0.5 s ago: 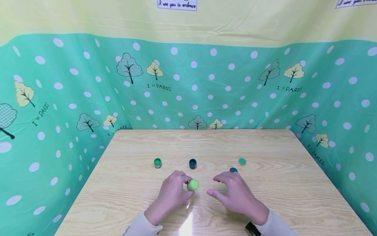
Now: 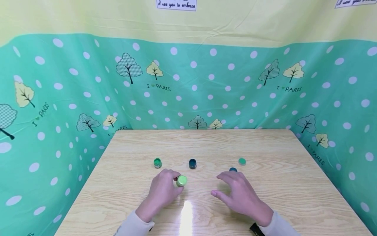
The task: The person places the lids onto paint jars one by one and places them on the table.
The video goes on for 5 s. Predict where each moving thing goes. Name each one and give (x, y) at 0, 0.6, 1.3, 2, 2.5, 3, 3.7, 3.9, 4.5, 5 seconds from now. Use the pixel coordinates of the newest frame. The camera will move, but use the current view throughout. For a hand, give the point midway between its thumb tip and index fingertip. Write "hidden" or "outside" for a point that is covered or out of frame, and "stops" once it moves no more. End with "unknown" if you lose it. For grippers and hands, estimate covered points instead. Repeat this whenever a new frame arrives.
lime green paint jar with lid: (181, 181) (169, 178) (154, 177) (153, 179) stops
left hand: (179, 184) (167, 183) (151, 182) (149, 184) (153, 177) (153, 163) (155, 161) (154, 162) (155, 166) (157, 165)
right hand: (212, 187) (217, 184) (223, 184) (228, 182) (231, 183) stops

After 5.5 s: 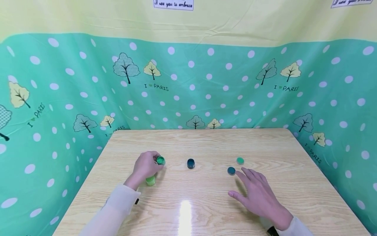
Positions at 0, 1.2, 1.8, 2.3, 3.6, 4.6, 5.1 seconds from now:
green paint jar: (160, 161) (172, 168) (175, 172) (180, 176) (183, 178) (185, 179) (186, 180)
left hand: (159, 164) (171, 172) (174, 177) (178, 179) (182, 182) (185, 183) (186, 184)
right hand: (232, 183) (232, 171) (234, 165) (235, 162) (237, 164) (238, 160) (235, 162)

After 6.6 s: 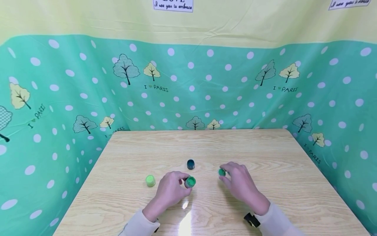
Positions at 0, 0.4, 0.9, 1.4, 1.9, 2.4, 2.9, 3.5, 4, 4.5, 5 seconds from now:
green paint jar: (190, 182) (192, 183) (193, 183) (194, 184) (196, 184) (196, 186) stops
green jar lid: (221, 172) (218, 174) (214, 177) (211, 180) (208, 181) (206, 182) (204, 183) (202, 184) stops
right hand: (218, 175) (214, 178) (209, 180) (206, 183) (204, 183) (202, 185) (200, 185) (199, 187) (198, 188) stops

